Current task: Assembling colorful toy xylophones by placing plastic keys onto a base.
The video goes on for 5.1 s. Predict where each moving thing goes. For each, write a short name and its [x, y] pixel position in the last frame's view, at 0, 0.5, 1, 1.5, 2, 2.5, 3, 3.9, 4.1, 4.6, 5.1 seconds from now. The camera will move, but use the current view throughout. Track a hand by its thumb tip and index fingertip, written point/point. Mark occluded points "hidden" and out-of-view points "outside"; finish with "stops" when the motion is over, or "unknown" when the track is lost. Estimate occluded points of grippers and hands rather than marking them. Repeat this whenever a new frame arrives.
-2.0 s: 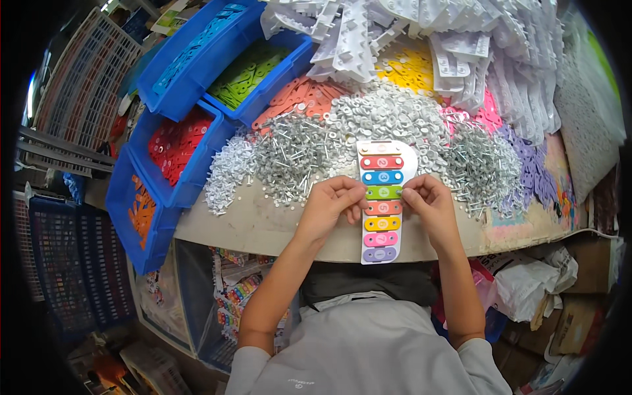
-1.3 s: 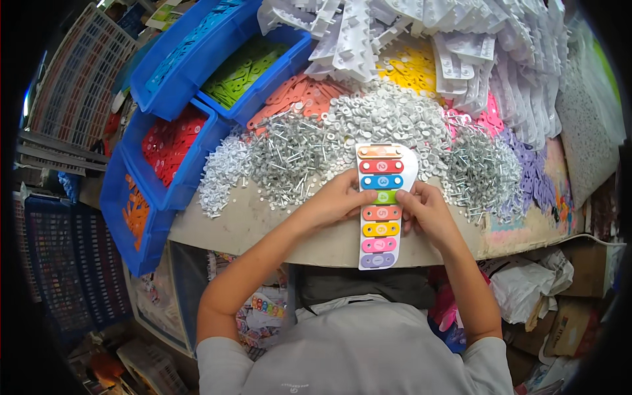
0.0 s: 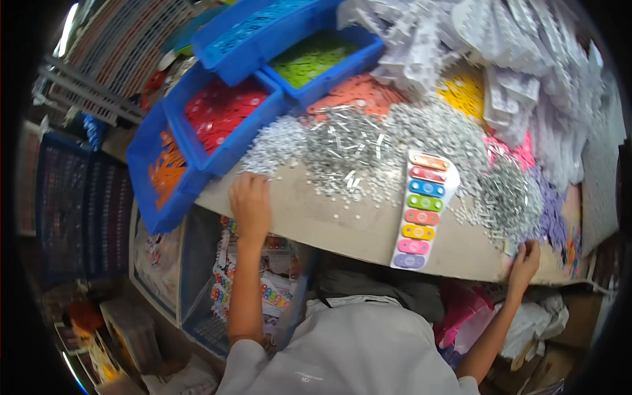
left hand: [268, 184]/[265, 181] [268, 179]/[267, 174] [270, 179]/[266, 174] [388, 215]/[390, 208] [407, 213]/[402, 206] [422, 217]/[410, 204] [362, 216]/[362, 212] [277, 178]/[275, 174] [281, 173]/[277, 168] [394, 232]/[397, 229] [405, 231]/[393, 210]
right hand: [524, 244]/[526, 244] [527, 244]/[528, 242] [454, 230]/[455, 229] [438, 220]/[437, 220] [435, 214]/[439, 220] [425, 218]/[430, 235] [499, 241]/[500, 238] [479, 240]/[480, 241] [444, 236]/[448, 234] [428, 238]/[434, 236] [427, 234]/[432, 236]

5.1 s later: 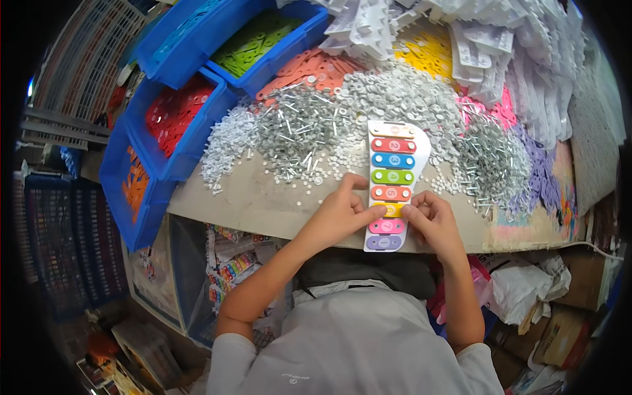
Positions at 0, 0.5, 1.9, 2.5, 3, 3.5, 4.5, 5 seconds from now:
left hand: [379, 209]/[365, 188] [387, 208]/[374, 186] [259, 175]/[259, 174] [367, 225]/[370, 223] [381, 224]/[370, 199] [377, 224]/[374, 200] [233, 169]/[231, 167] [279, 195]/[279, 191]
right hand: [404, 209]/[410, 211] [404, 207]/[410, 204] [507, 217]/[510, 213] [408, 229]/[408, 229] [398, 226]/[403, 227] [407, 220]/[405, 228] [518, 213]/[519, 216] [474, 230]/[478, 231]

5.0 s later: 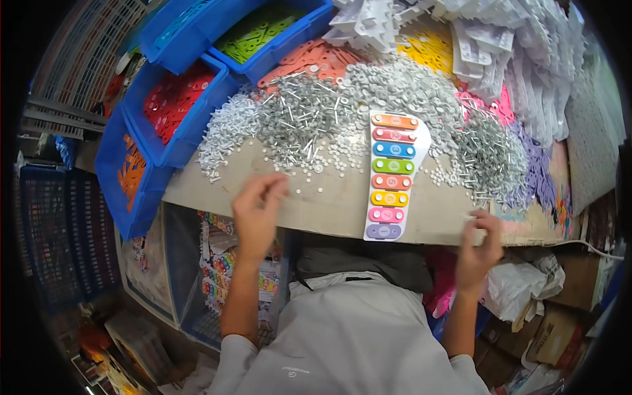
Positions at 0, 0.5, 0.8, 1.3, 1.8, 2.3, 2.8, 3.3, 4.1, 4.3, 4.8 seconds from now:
toy xylophone with rainbow keys: [392, 175] [392, 175] [393, 175] [393, 175] [407, 172] [226, 255] [228, 298] [212, 301] hidden hidden hidden
left hand: [278, 183]/[278, 179] [326, 212]/[331, 205] [371, 238]/[374, 234] [383, 232]/[370, 204] [382, 234]/[379, 215] [250, 261]/[243, 254] [251, 300]/[252, 302] [217, 287]/[209, 294] [344, 200]/[347, 192] stops
right hand: [472, 223]/[476, 224] [402, 239]/[404, 238] [399, 238]/[406, 236] [395, 231]/[396, 226] [402, 233]/[402, 216] [318, 274]/[303, 267] [342, 242]/[340, 238] [335, 248]/[333, 243] [487, 84]/[487, 67] [501, 57]/[500, 41] [465, 25]/[469, 19]

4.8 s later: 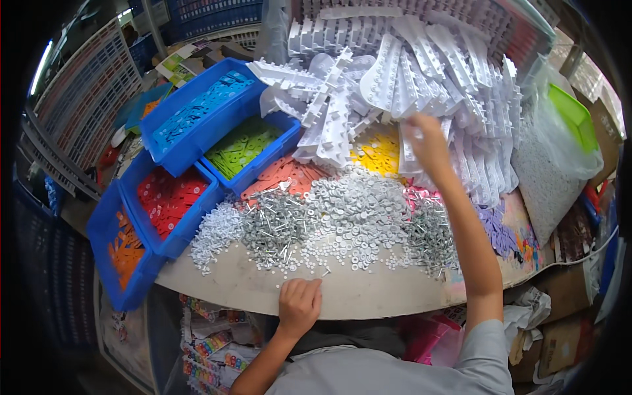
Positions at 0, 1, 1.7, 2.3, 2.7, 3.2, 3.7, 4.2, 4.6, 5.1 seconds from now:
white plastic xylophone base: [336, 133] [396, 264] [350, 277] stops
left hand: [316, 290]/[317, 282] [327, 281]/[323, 273] [292, 273]/[291, 268] [287, 265]/[285, 260] [291, 263]/[288, 259] [287, 257]/[284, 257] [337, 248]/[333, 243] [351, 246]/[351, 243] [354, 251]/[350, 248] [284, 256]/[280, 256]
right hand: [405, 128]/[408, 121] [430, 220]/[425, 206] [360, 239]/[363, 230] [429, 271]/[430, 267] [419, 258]/[419, 251] [366, 235]/[369, 231] [360, 237]/[359, 234] [370, 236]/[361, 230] [368, 236]/[359, 229] [390, 248]/[391, 246]

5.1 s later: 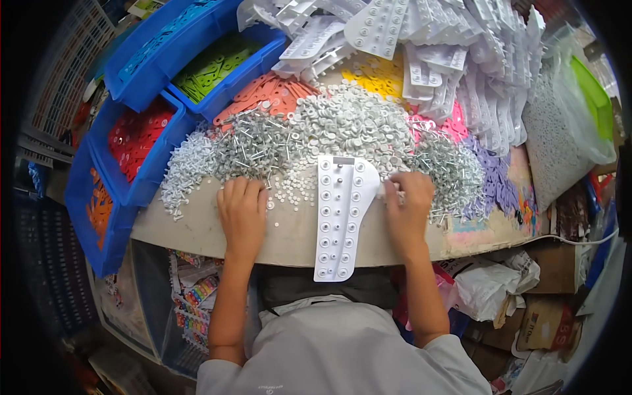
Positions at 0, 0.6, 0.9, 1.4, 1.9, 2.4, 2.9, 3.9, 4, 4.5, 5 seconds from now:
left hand: [264, 190]/[260, 190] [333, 192]/[330, 186] [340, 194]/[341, 190] [326, 204]/[333, 193] [265, 200]/[259, 199] [283, 202]/[283, 195] [342, 219]/[341, 214] [272, 191]/[274, 182] [269, 189]/[272, 180] [274, 182]/[274, 178] [275, 199]/[272, 192]
right hand: [389, 184]/[391, 182] [418, 192]/[420, 188] [368, 205]/[364, 202] [350, 212]/[353, 207] [412, 211]/[413, 205] [430, 207]/[430, 202] [384, 227]/[381, 224] [350, 246]/[347, 239] [368, 237]/[365, 229] [420, 201]/[421, 198] [358, 252]/[357, 243]

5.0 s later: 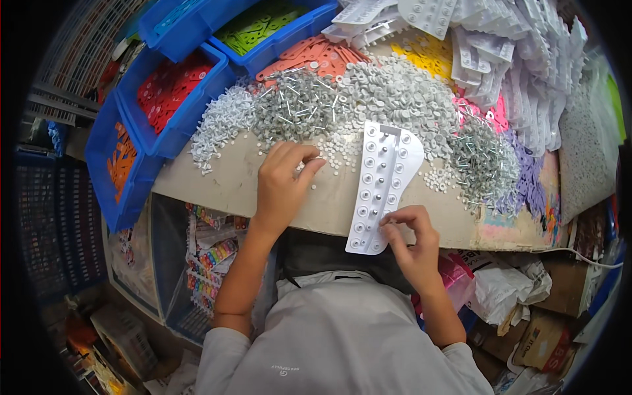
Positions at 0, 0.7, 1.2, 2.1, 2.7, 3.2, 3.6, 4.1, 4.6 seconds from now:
left hand: [315, 161]/[313, 153] [317, 179]/[320, 171] [364, 235]/[366, 228] [334, 198]/[335, 191] [160, 102]/[164, 105] [225, 120]/[221, 115] [273, 163]/[279, 157] [286, 167]/[287, 162] [291, 164]/[294, 157]
right hand: [392, 227]/[393, 217] [385, 231]/[380, 225] [386, 237]/[381, 227] [397, 228]/[388, 218] [393, 224]/[386, 215] [396, 221]/[392, 215] [430, 206]/[431, 201] [438, 188]/[439, 182] [433, 144]/[435, 138]

